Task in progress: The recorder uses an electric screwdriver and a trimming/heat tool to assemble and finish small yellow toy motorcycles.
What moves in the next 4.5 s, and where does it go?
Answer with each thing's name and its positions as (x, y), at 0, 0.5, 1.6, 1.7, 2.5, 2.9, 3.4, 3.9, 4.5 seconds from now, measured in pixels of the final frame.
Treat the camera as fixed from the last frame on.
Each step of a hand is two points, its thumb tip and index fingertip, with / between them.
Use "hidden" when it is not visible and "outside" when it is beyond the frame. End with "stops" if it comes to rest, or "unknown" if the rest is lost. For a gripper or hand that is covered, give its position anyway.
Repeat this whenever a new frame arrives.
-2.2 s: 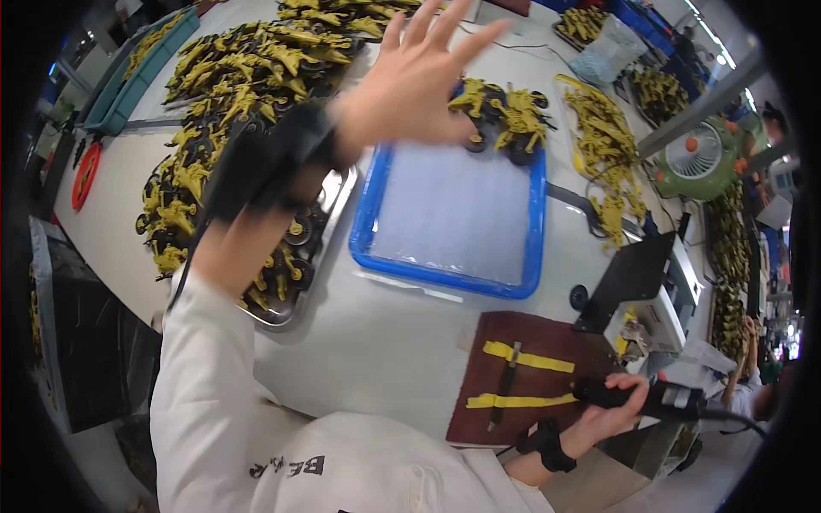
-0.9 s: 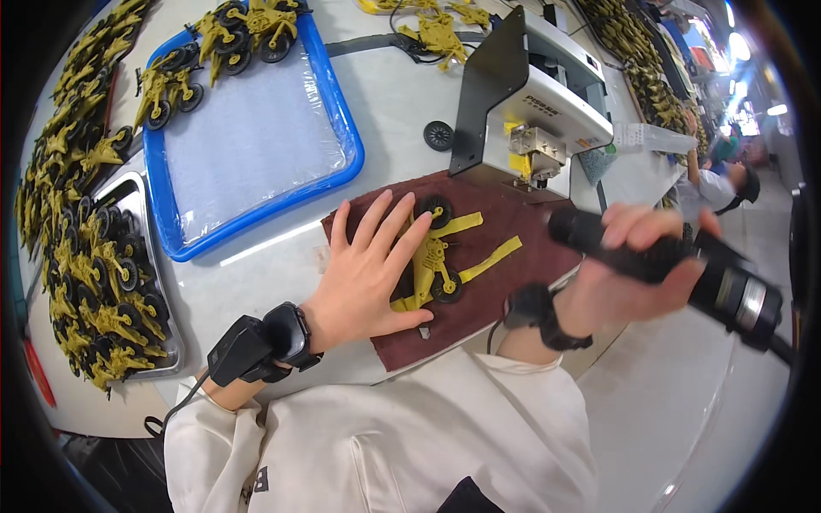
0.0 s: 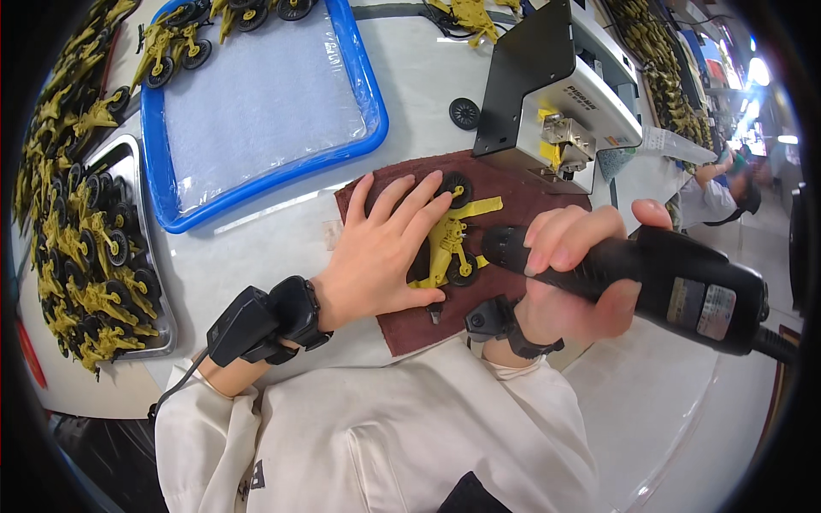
black electric screwdriver: (635, 274) (606, 258) (687, 247) (695, 238) (599, 240) (607, 258) (685, 177) (633, 196) (655, 231)
right hand: (607, 302)/(647, 186) (567, 270)/(581, 193) (727, 256)/(719, 190) (732, 240)/(724, 184) (599, 272)/(594, 148) (589, 286)/(604, 186) (738, 240)/(681, 129) (692, 277)/(628, 111) (696, 328)/(681, 166)

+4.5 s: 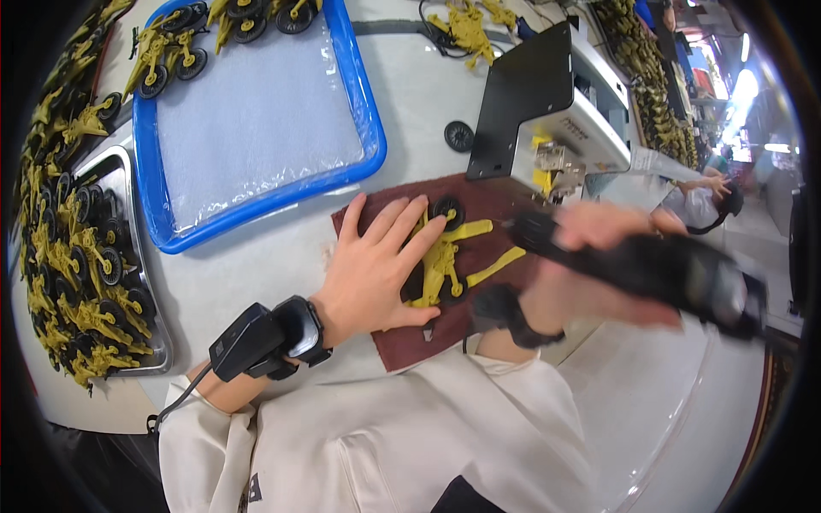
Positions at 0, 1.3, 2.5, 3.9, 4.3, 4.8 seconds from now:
black electric screwdriver: (641, 267) (588, 341) (566, 360) (654, 362) (698, 219) (675, 278)
yellow toy motorcycle: (153, 51) (153, 51) (153, 51) (158, 50) (163, 69) (261, 222)
left hand: (432, 305)/(449, 218) (429, 306)/(445, 223) (428, 303)/(445, 217) (160, 77)/(169, 16) (159, 51)/(175, 21) (254, 154)/(296, 106)
right hand: (674, 352)/(671, 210) (602, 414)/(602, 298) (566, 427)/(568, 306) (678, 373)/(690, 330) (700, 204)/(710, 174) (698, 278)/(680, 232)

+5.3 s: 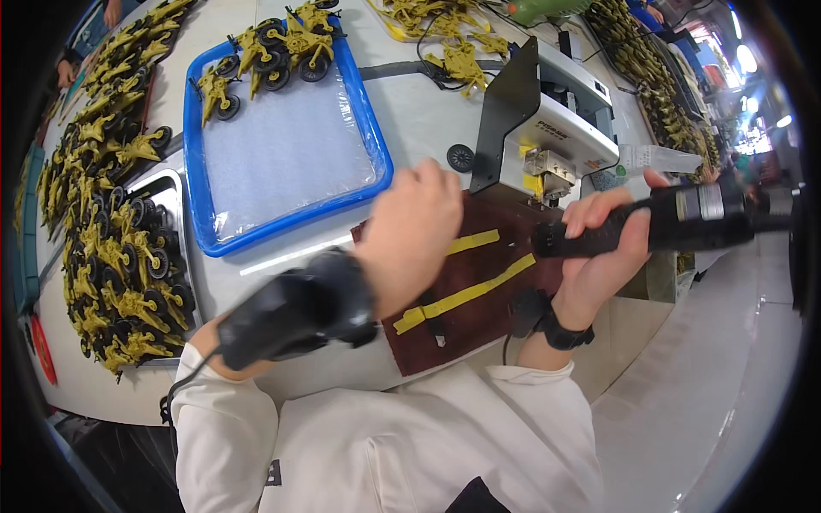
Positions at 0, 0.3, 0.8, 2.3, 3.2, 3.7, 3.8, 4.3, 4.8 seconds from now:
black electric screwdriver: (648, 224) (673, 295) (629, 272) (657, 192) (575, 250) (540, 226) (559, 249) (661, 209) (581, 273)
yellow toy motorcycle: (400, 250) (453, 270) stops
left hand: (427, 227)/(438, 187) (457, 294)/(482, 204) (443, 312)/(447, 229) (442, 319)/(441, 232) (440, 316)/(442, 233) (438, 313)/(452, 234) (436, 313)/(448, 233) (440, 320)/(451, 230) unknown
right hand: (651, 212)/(655, 166) (705, 306)/(704, 242) (654, 285)/(648, 189) (667, 166)/(657, 138) (614, 340)/(580, 169) (539, 276)/(520, 169) (536, 285)/(544, 180) (700, 207)/(659, 159) (593, 328)/(582, 208)

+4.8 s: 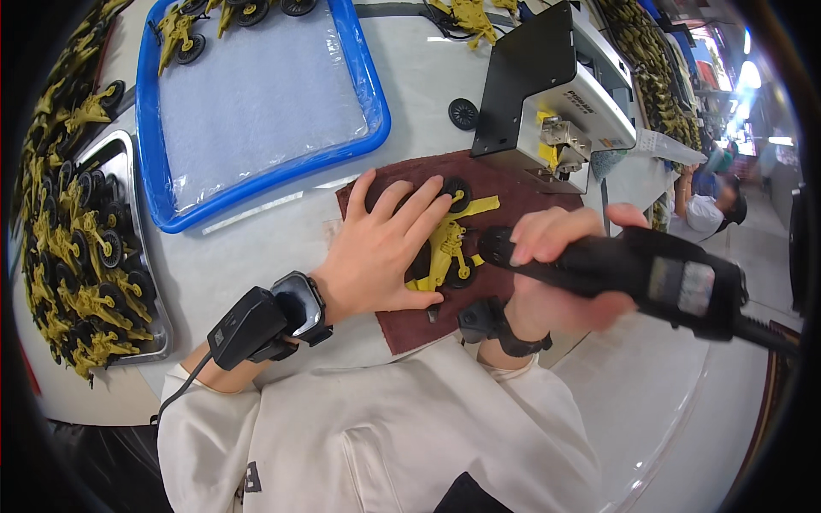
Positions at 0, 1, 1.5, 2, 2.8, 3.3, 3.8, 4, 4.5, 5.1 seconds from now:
black electric screwdriver: (616, 269) (673, 226) (607, 320) (603, 316) (595, 313) (679, 191) (577, 360) (571, 350) (573, 333) (601, 257)
yellow toy motorcycle: (443, 240) (442, 241) (444, 240) hidden hidden (444, 240) (444, 240) (444, 241) (446, 237) (349, 311)
right hand: (626, 330)/(618, 197) (707, 247)/(678, 168) (609, 378)/(621, 250) (623, 385)/(628, 259) (576, 374)/(597, 267) (723, 194)/(683, 140) (554, 436)/(620, 294) (546, 426)/(608, 293) (514, 389)/(588, 268) (702, 289)/(687, 253)

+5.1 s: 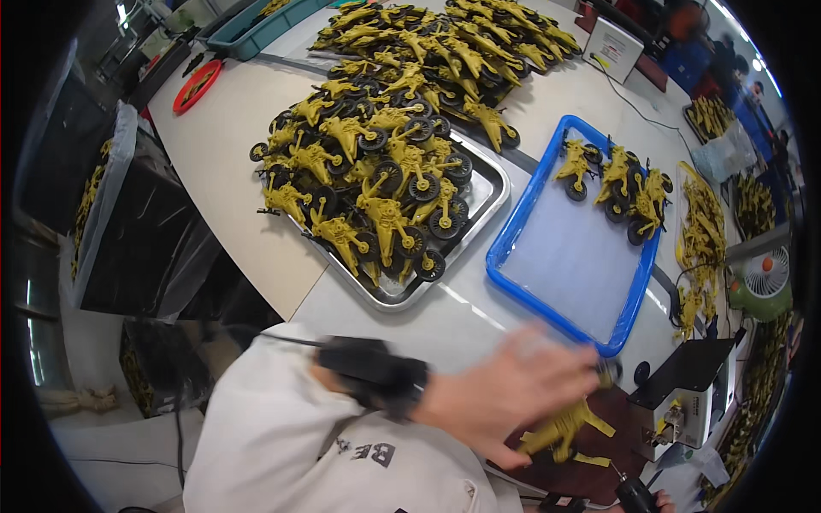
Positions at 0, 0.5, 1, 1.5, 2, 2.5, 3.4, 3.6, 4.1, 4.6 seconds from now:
black electric screwdriver: (638, 498) (640, 503) outside outside (648, 504) (642, 510) (706, 480) (697, 484) outside outside
yellow toy motorcycle: (576, 163) (576, 163) (623, 151) (572, 438) (576, 436) (579, 435) (590, 431) stops
left hand: (524, 454)/(587, 376) (506, 361)/(485, 106) (611, 160)/(645, 126) (532, 467)/(607, 422) (544, 455)/(599, 418) (544, 455)/(596, 420) outside outside outside outside

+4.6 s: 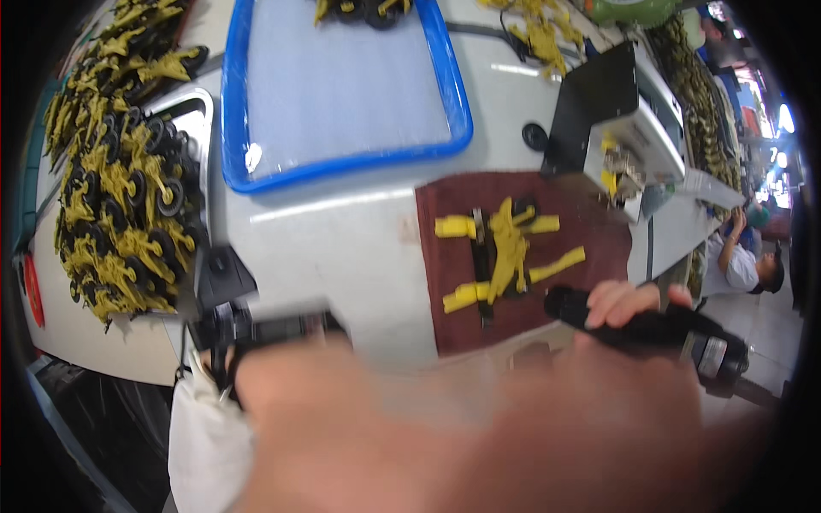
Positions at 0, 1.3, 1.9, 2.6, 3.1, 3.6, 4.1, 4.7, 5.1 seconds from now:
black electric screwdriver: (648, 331) (721, 216) (635, 344) (631, 331) (719, 224) (655, 274) (662, 276) (694, 258) (673, 230)
left hand: outside/(650, 409) (491, 292)/(511, 200) (493, 291)/(513, 199) (490, 287)/(510, 199) (489, 293)/(512, 205) (493, 293)/(513, 205) stops
right hand: (670, 381)/(677, 271) (757, 224)/(729, 175) (631, 423)/(665, 298) (630, 409)/(645, 285) (758, 233)/(729, 178) (666, 364)/(674, 206) (681, 344)/(680, 220) (738, 304)/(712, 198) (708, 255)/(668, 167)

